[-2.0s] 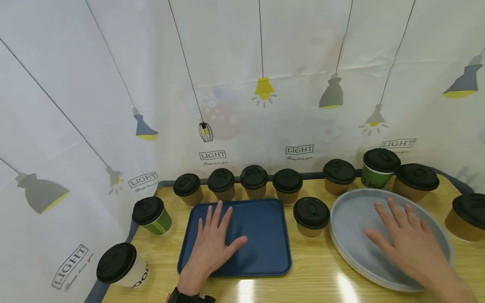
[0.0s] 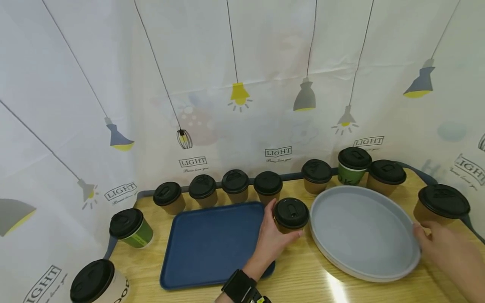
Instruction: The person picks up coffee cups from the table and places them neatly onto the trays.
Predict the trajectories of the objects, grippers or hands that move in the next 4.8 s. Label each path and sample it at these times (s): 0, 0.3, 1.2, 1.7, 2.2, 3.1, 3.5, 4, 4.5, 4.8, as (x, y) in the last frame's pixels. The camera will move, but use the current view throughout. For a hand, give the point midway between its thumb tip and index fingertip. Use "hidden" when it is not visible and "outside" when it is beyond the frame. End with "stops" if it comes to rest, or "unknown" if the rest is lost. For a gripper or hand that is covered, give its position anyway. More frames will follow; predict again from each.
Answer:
round gray tray: (365, 232) (364, 233) (348, 232) stops
small brown cup with black lid: (291, 217) (291, 217) (278, 207) (309, 208) (311, 211) (325, 235) stops
left hand: (286, 210) (286, 211) (276, 199) (304, 201) (308, 203) (295, 210) (294, 221) stops
right hand: (413, 225) (407, 225) (388, 223) (388, 223) (388, 222) (386, 221) (383, 215) (387, 222) unknown

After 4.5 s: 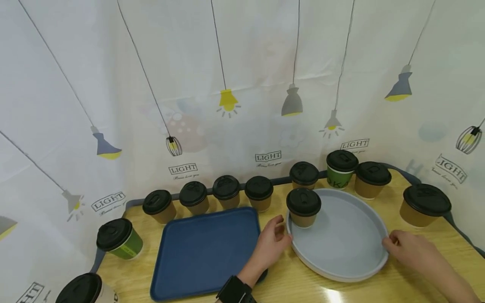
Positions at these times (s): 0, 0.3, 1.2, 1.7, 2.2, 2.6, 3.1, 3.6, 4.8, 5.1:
large brown cup with black lid: (424, 205) (424, 205) (424, 205) (424, 205) (424, 205) (419, 204) (418, 204) (419, 203) (374, 225) (366, 234)

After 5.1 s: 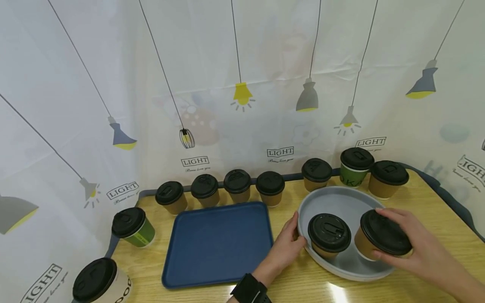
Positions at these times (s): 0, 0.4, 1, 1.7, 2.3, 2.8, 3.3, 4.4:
large brown cup with black lid: (382, 235) (374, 245) (374, 247) (375, 248) (355, 248) stops
right hand: (368, 228) (360, 238) (359, 241) (362, 242) (385, 213) (395, 202) (400, 194) (390, 169)

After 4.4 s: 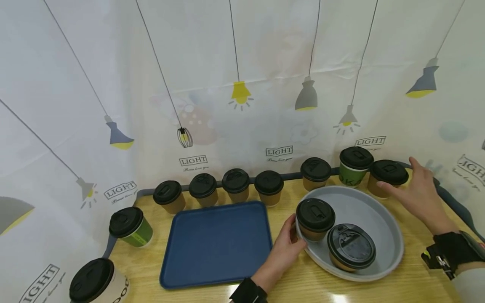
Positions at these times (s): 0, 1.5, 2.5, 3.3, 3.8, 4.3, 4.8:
large brown cup with black lid: (386, 178) (402, 187) (404, 221) (394, 240) (389, 240) (388, 243) (375, 253)
right hand: (390, 169) (397, 178) (396, 210) (383, 228) (380, 228) (378, 228) (391, 216)

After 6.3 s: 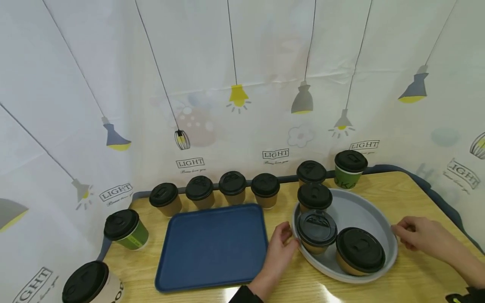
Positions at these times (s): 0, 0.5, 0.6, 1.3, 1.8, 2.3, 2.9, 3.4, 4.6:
green cup with black lid: (349, 169) (349, 169) (349, 169) (349, 169) (348, 168) (351, 167) (380, 175) (392, 199) (387, 234)

